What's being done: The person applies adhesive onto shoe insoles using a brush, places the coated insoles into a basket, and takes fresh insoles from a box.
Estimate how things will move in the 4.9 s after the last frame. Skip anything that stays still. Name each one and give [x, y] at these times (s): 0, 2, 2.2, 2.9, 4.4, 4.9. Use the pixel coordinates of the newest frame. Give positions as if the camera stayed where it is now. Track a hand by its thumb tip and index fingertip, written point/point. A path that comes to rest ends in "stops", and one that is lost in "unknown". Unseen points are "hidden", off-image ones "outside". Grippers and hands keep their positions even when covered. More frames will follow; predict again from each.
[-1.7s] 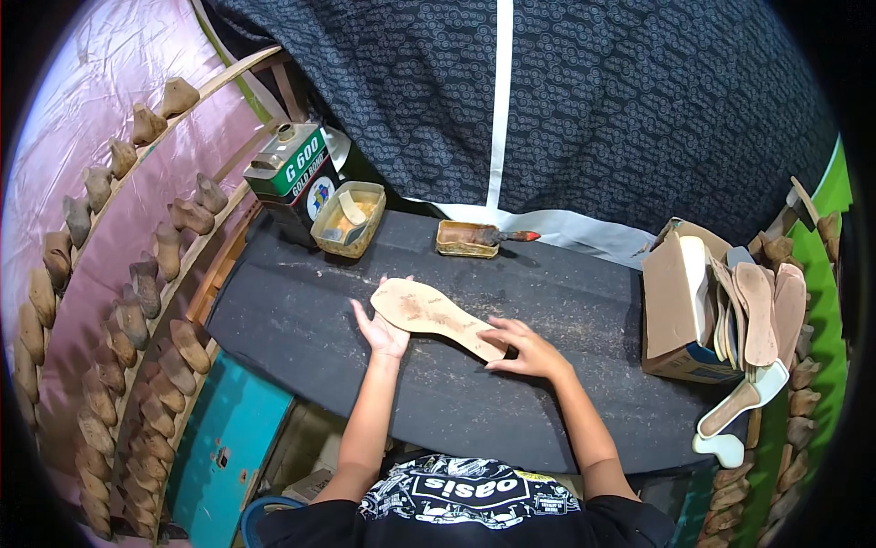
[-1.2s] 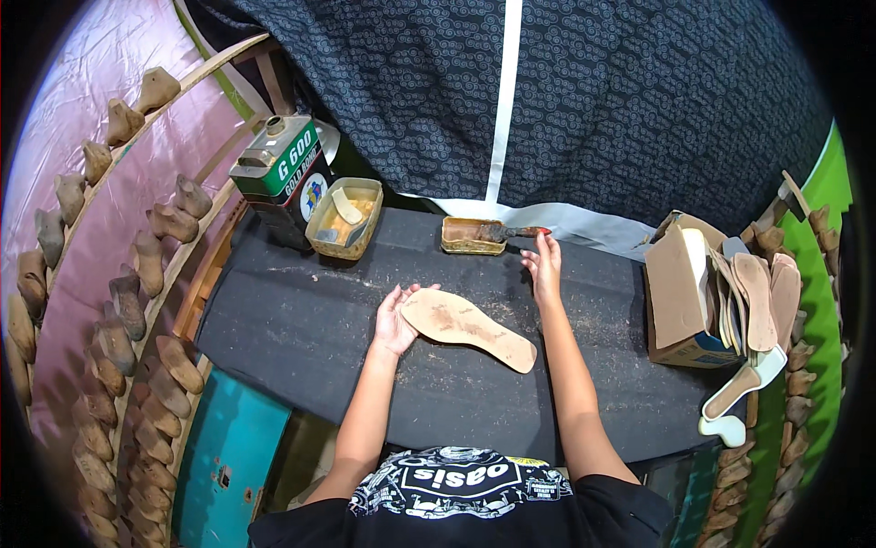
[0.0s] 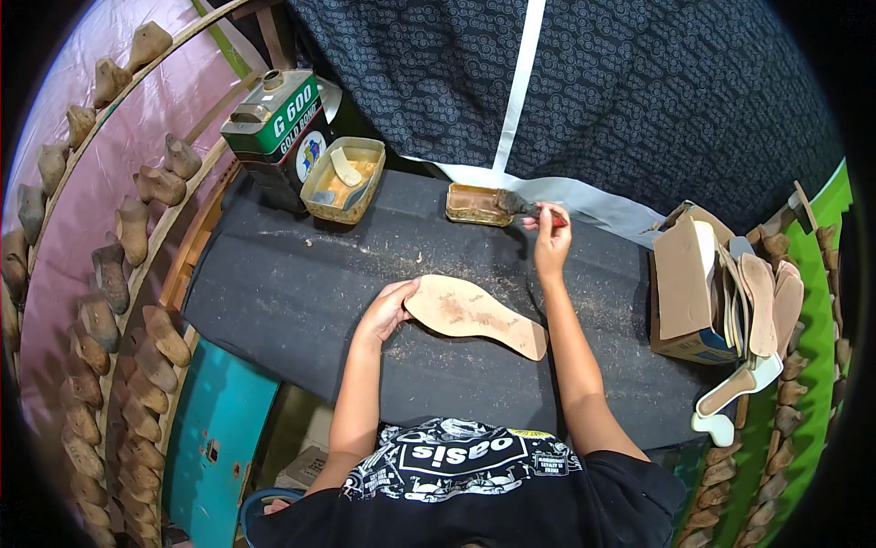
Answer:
tan insole with brown patch: [476, 314] [472, 319] [469, 320] [470, 320] [466, 325] [464, 328]
glue brush with red handle: [528, 210] [482, 334] [510, 341] [489, 341] [507, 321] [494, 317]
left hand: [417, 282]/[430, 284] [422, 287]/[418, 302] stops
right hand: [547, 211]/[545, 205] [526, 327]/[513, 326] [553, 333]/[542, 332] [532, 330]/[520, 331] [556, 308]/[544, 311] [535, 306]/[524, 307]

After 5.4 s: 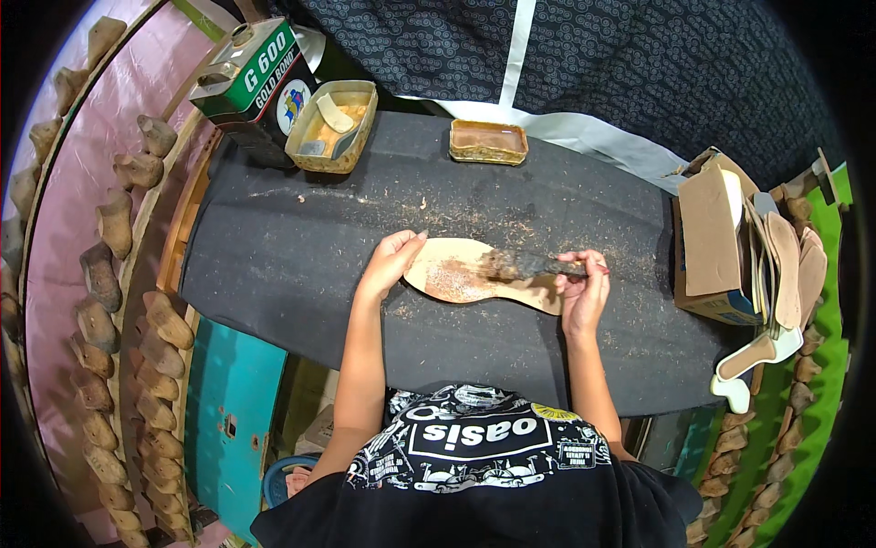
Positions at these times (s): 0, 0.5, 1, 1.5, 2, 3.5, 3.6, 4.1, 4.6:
glue brush with red handle: [541, 266] [509, 260] [547, 264] [540, 259] [514, 249] [566, 253] [560, 245] [527, 231] [537, 122]
right hand: [595, 257]/[583, 257] [555, 251]/[545, 250] [595, 255]/[587, 256] [587, 251]/[577, 252] [559, 242]/[550, 241] [607, 237]/[598, 239] [603, 229]/[593, 230] [564, 212]/[556, 215] [557, 103]/[562, 106]

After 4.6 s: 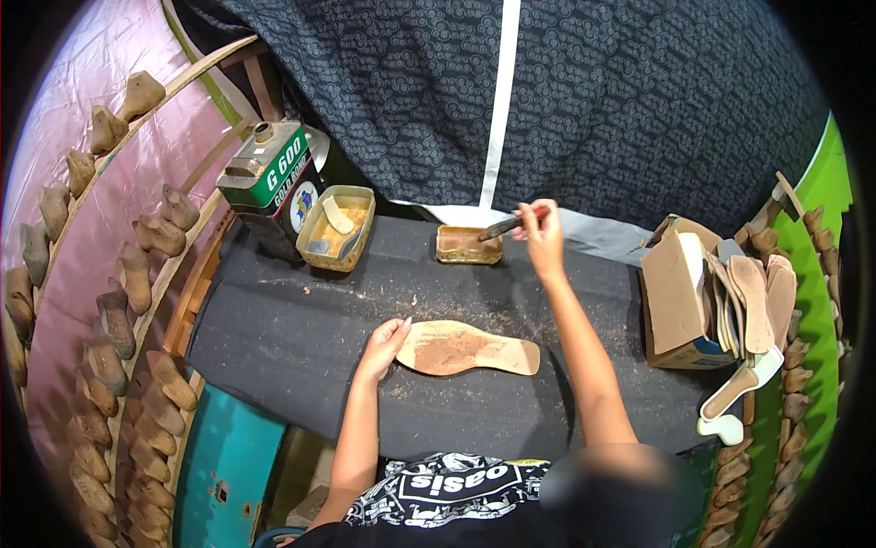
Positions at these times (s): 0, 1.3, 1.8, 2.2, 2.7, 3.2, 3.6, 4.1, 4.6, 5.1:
glue brush with red handle: [509, 225] [481, 308] [516, 327] [507, 323] [532, 335] [505, 335] [554, 347] [529, 352] [508, 357] [530, 354]
right hand: [525, 207]/[530, 209] [521, 280]/[513, 285] [552, 307]/[546, 311] [549, 308]/[544, 308] [555, 325]/[562, 324] [529, 328]/[536, 324] [576, 333]/[582, 329] [548, 341]/[551, 338] [526, 347]/[532, 345] [555, 342]/[561, 339]

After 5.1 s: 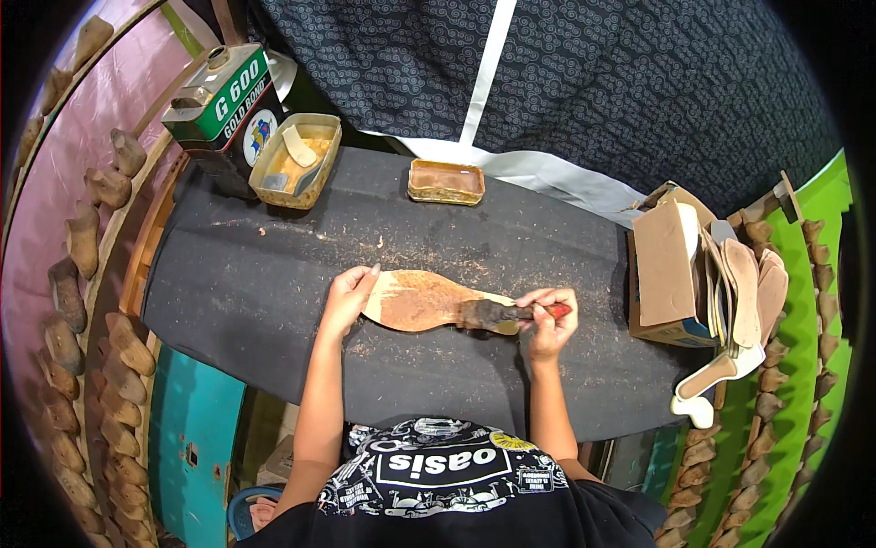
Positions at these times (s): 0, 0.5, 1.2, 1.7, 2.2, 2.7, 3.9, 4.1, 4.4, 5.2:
tan insole with brown patch: [438, 303] [436, 298] [432, 286] [431, 285] [428, 286] [415, 273] stops
glue brush with red handle: [511, 314] [537, 292] [483, 171] [506, 180] [516, 260] [507, 297] [493, 301] [517, 318] [486, 306] [486, 306]
left hand: [378, 268]/[382, 282] [373, 264]/[381, 276] [357, 261]/[371, 261] [356, 264]/[368, 262] [355, 256]/[367, 254] [346, 233]/[356, 236] [347, 234]/[358, 233] [346, 234]/[357, 234] [350, 234]/[360, 233] [350, 233]/[356, 226]
right hand: [539, 303]/[546, 301] [565, 276]/[571, 272] [497, 158]/[508, 157] [530, 175]/[534, 176] [561, 252]/[559, 252] [529, 295]/[537, 294] [515, 303]/[524, 301] [538, 313]/[546, 315] [496, 308]/[520, 303] [494, 306]/[515, 302]

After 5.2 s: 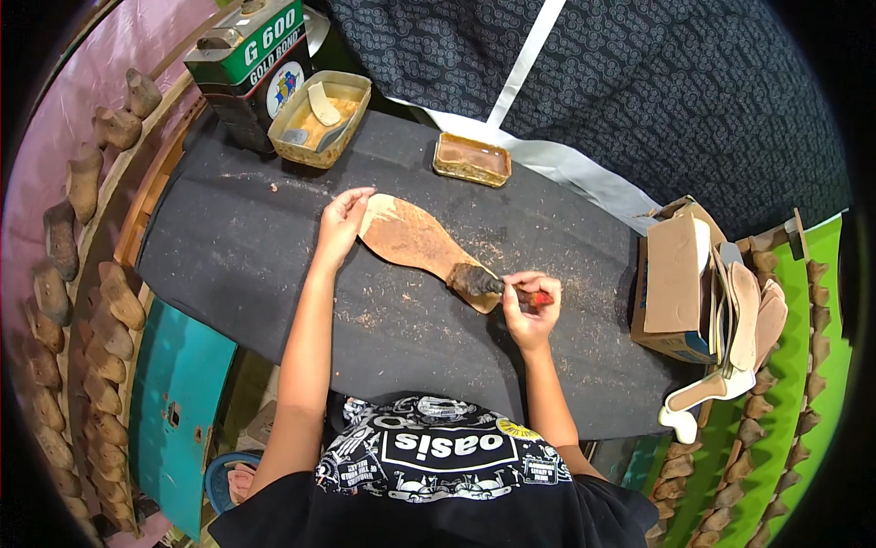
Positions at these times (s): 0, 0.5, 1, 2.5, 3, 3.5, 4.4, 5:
glue brush with red handle: [500, 288] [538, 314] [541, 314] [546, 286] [532, 264] [553, 281] [508, 165] [508, 169]
right hand: [508, 289]/[530, 288] [551, 309]/[569, 309] [554, 309]/[570, 307] [566, 279]/[581, 277] [558, 263]/[571, 265] [570, 275]/[583, 275] [535, 167]/[533, 163] [522, 180]/[538, 177]

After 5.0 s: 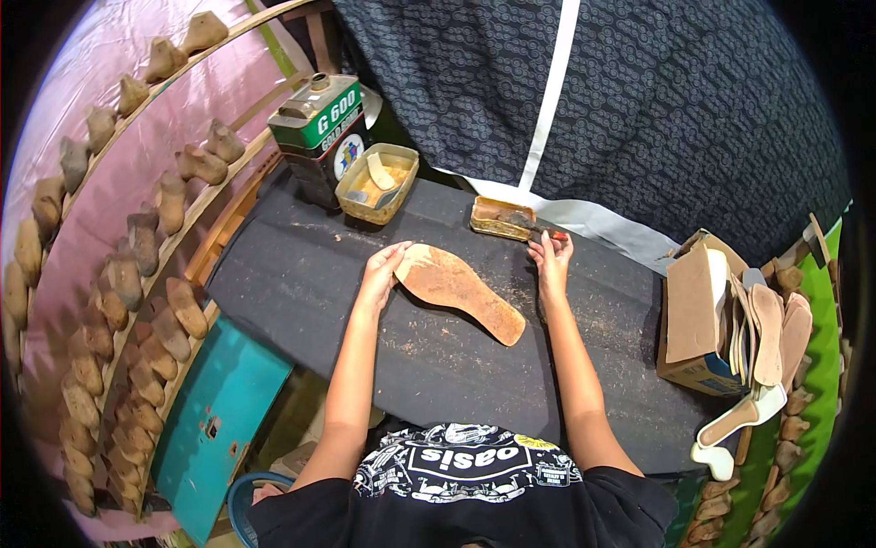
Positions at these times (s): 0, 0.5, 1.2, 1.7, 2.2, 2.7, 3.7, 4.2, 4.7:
tan insole with brown patch: [458, 288] [420, 345] [327, 506] [282, 524] [272, 535] [272, 535] hidden hidden hidden
left hand: [401, 249]/[411, 245] [343, 304]/[356, 297] [270, 532]/[280, 505] outside/[267, 547] outside/[291, 544] [283, 501]/[296, 488] [704, 399]/[700, 385] [722, 376]/[717, 366] [700, 304]/[713, 331]
right hand: [546, 235]/[563, 233] [479, 276]/[448, 296] [299, 460]/[303, 491] [262, 498]/[272, 511] [308, 471]/[317, 473] [326, 473]/[325, 472] [730, 414]/[726, 403] [755, 369]/[745, 368] [751, 386]/[740, 392]

